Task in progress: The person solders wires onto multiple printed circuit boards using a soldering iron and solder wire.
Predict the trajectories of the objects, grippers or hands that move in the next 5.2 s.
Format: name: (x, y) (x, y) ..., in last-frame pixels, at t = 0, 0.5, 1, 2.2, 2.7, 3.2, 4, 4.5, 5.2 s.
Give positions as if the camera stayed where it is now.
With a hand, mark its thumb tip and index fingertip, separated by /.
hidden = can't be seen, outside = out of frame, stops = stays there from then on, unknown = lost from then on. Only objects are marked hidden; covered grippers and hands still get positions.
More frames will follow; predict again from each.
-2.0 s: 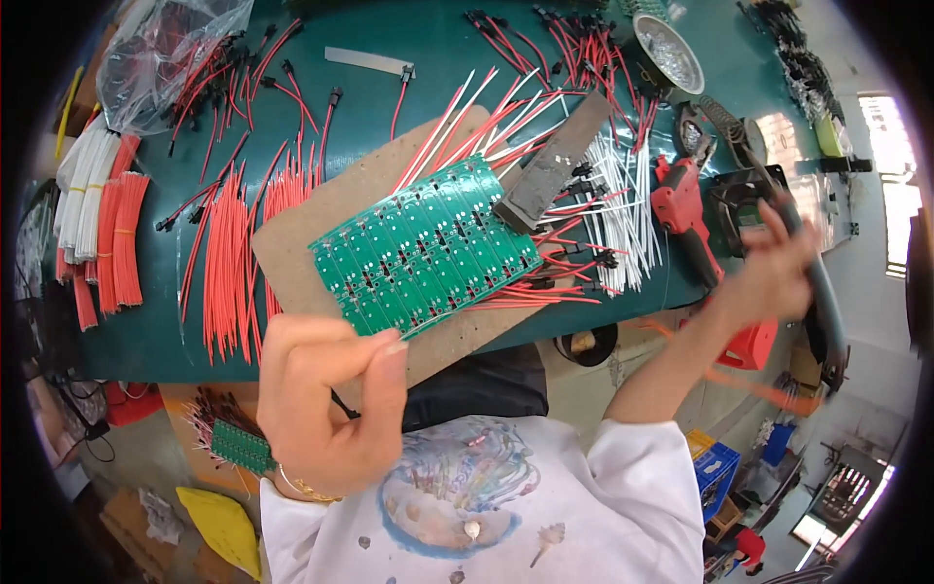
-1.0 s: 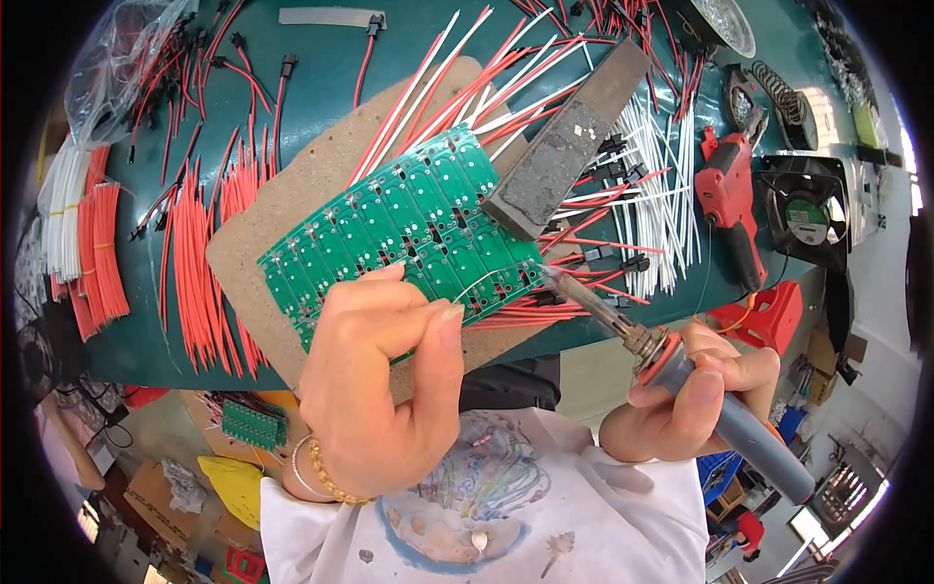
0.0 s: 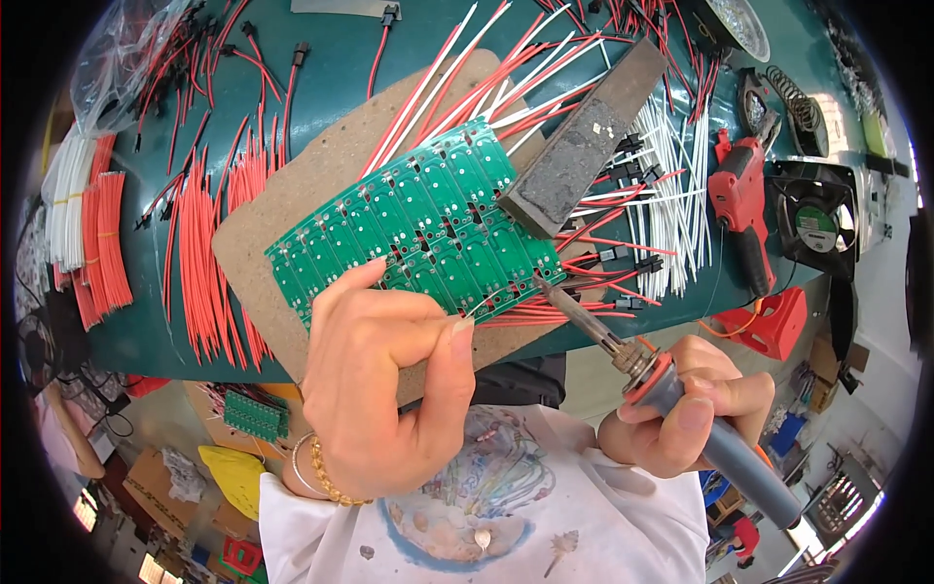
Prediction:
soldering iron with grey handle: (660, 384) (689, 376) (718, 378) (628, 421) (617, 415) (644, 401) (605, 429) (598, 451) (551, 456)
thin silver solder wire: (486, 302) (514, 296) (448, 315) (466, 329) (477, 322) (502, 313) (452, 337) (412, 343) (425, 344)
left hand: (455, 321)/(447, 339) (482, 314)/(477, 324) (425, 339)/(415, 348) (434, 350)/(423, 361) (446, 342)/(436, 343) (469, 332)/(469, 326) (421, 361)/(407, 355) (385, 370)/(378, 355) (386, 371)/(376, 358)
right hand: (654, 397)/(703, 386) (745, 385)/(725, 378) (744, 387)/(750, 372) (674, 439)/(675, 426) (613, 443)/(663, 416) (672, 415)/(688, 402) (648, 450)/(649, 432) (620, 481)/(650, 456) (566, 506)/(605, 473)

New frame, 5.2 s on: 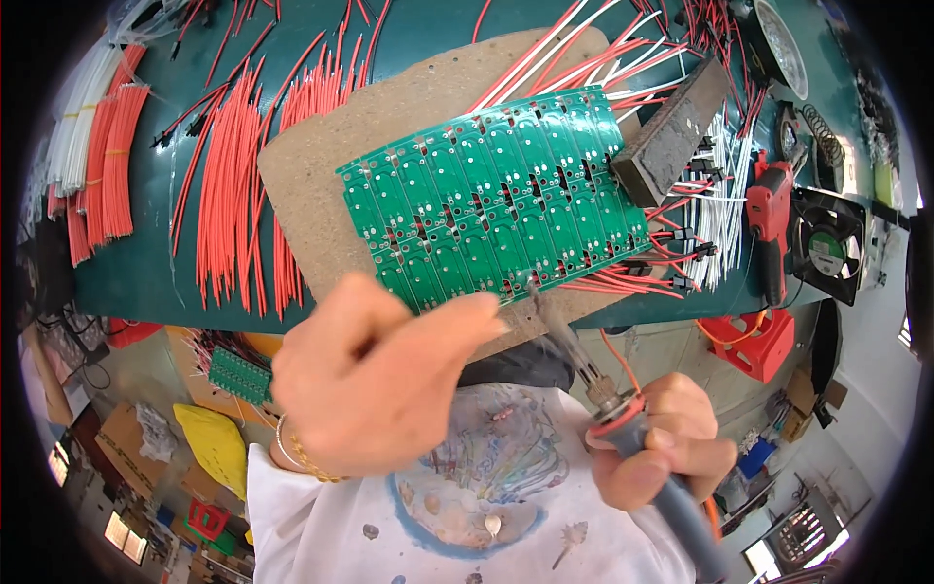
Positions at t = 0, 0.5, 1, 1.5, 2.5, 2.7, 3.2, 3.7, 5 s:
soldering iron with grey handle: (623, 423) (610, 426) (621, 418) (586, 431) (559, 446) (563, 444) (558, 453) (566, 460) (554, 394)
thin silver solder wire: (505, 299) (489, 305) (501, 299) (464, 314) (439, 327) (449, 320) (419, 333) (385, 331) (384, 262)
left hand: (449, 327)/(455, 308) (453, 318)/(453, 309) (449, 313)/(464, 302) (436, 333)/(428, 323) (410, 336)/(404, 328) (407, 332)/(412, 319) (386, 341)/(373, 337) (365, 339)/(348, 335) (369, 287)/(350, 269)
right hand: (646, 470)/(667, 442) (628, 474)/(660, 435) (644, 454)/(665, 432) (564, 478)/(634, 439) (531, 486)/(610, 454) (531, 487)/(611, 453) (576, 495)/(614, 462) (583, 499)/(620, 459) (569, 459)/(619, 397)

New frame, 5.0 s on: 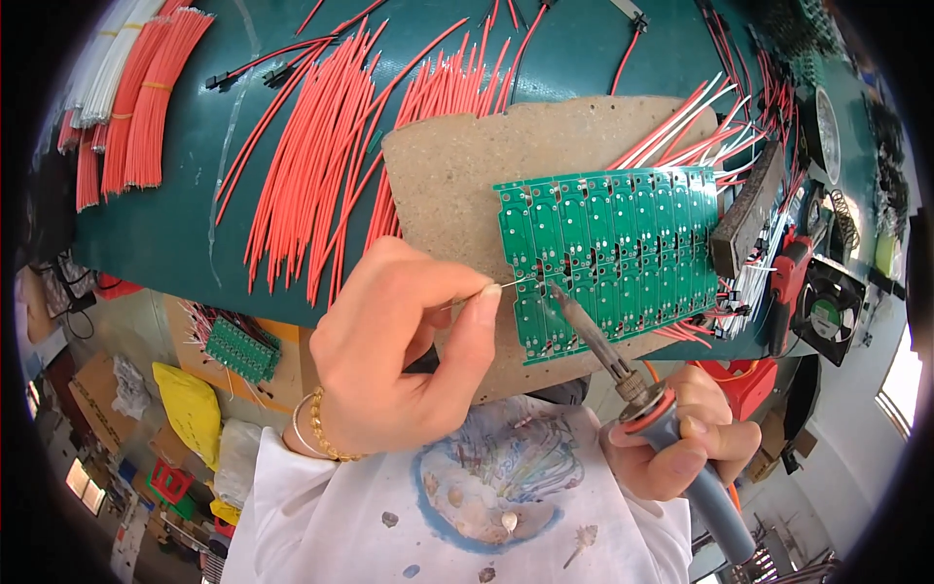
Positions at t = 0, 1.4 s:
soldering iron with grey handle: (654, 418) (661, 344)
thin silver solder wire: (511, 283) (515, 208)
left hand: (482, 302)/(480, 286) (475, 234)/(474, 220)
right hand: (672, 467)/(696, 422) (728, 387)/(708, 354)

